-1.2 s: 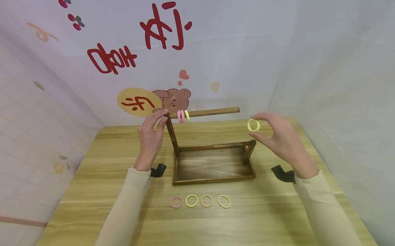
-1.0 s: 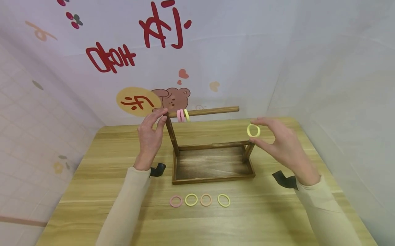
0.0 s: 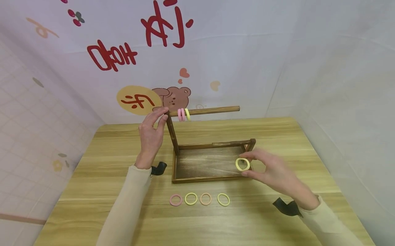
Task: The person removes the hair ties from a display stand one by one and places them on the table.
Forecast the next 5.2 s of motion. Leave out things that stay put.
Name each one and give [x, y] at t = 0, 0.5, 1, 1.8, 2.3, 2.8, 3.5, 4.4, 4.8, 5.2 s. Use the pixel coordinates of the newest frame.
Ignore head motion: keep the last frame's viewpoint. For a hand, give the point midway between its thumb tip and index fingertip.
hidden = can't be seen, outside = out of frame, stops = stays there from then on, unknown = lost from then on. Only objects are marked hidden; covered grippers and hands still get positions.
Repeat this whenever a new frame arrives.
yellow hair tie: [243, 164] [241, 177] [238, 186] [235, 196] [237, 198] stops
right hand: [243, 167] [241, 180] [238, 188] [234, 199] [237, 200] [239, 194] [234, 163] [215, 134] [205, 124] [196, 118]

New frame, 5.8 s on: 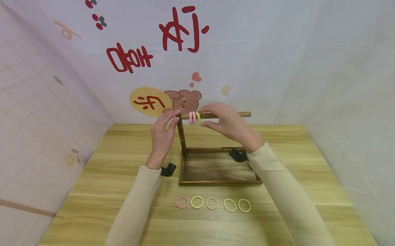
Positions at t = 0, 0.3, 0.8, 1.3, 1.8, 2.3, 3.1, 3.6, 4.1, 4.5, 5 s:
yellow hair tie: [198, 118] [198, 118] [199, 118] [199, 119] [200, 118] [204, 117] [211, 115] [214, 115] [216, 115] [218, 115] [220, 115]
right hand: [200, 119] [199, 118] [198, 119] [197, 120] [198, 119] [201, 118] [209, 116] [212, 115] [214, 115] [215, 115] [218, 116]

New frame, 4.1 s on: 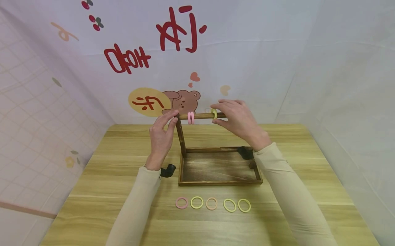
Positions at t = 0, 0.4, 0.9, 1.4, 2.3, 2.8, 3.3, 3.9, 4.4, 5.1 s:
yellow hair tie: [215, 115] [216, 115] [218, 115] [220, 115] [225, 116] [228, 115] [231, 115] [234, 115] [237, 114] [241, 114]
right hand: [212, 115] [214, 115] [216, 116] [218, 116] [224, 116] [226, 116] [229, 115] [231, 115] unknown

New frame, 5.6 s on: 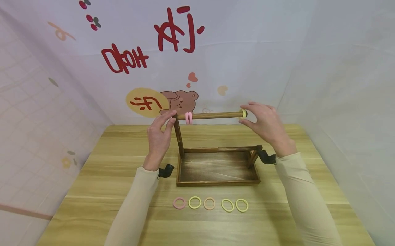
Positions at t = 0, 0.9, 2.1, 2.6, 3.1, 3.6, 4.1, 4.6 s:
yellow hair tie: [244, 114] [251, 116] [263, 137] [264, 147] [265, 160] [264, 169] [261, 178] [258, 186]
right hand: [242, 114] [252, 116] [265, 139] [266, 150] [266, 161] [265, 170] [262, 179] [258, 188]

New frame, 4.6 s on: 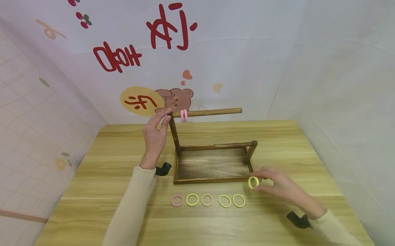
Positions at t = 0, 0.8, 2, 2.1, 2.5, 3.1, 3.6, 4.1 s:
yellow hair tie: [254, 182] [250, 195] [252, 198] stops
right hand: [254, 184] [249, 196] [253, 196] [254, 192] [252, 174] [240, 154] [227, 141] [212, 130]

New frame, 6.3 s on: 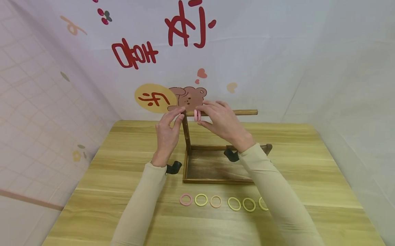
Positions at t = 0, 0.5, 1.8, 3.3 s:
pink hair tie: [199, 115] [204, 115] [217, 113] [237, 112]
right hand: [197, 117] [201, 115] [216, 113] [236, 113]

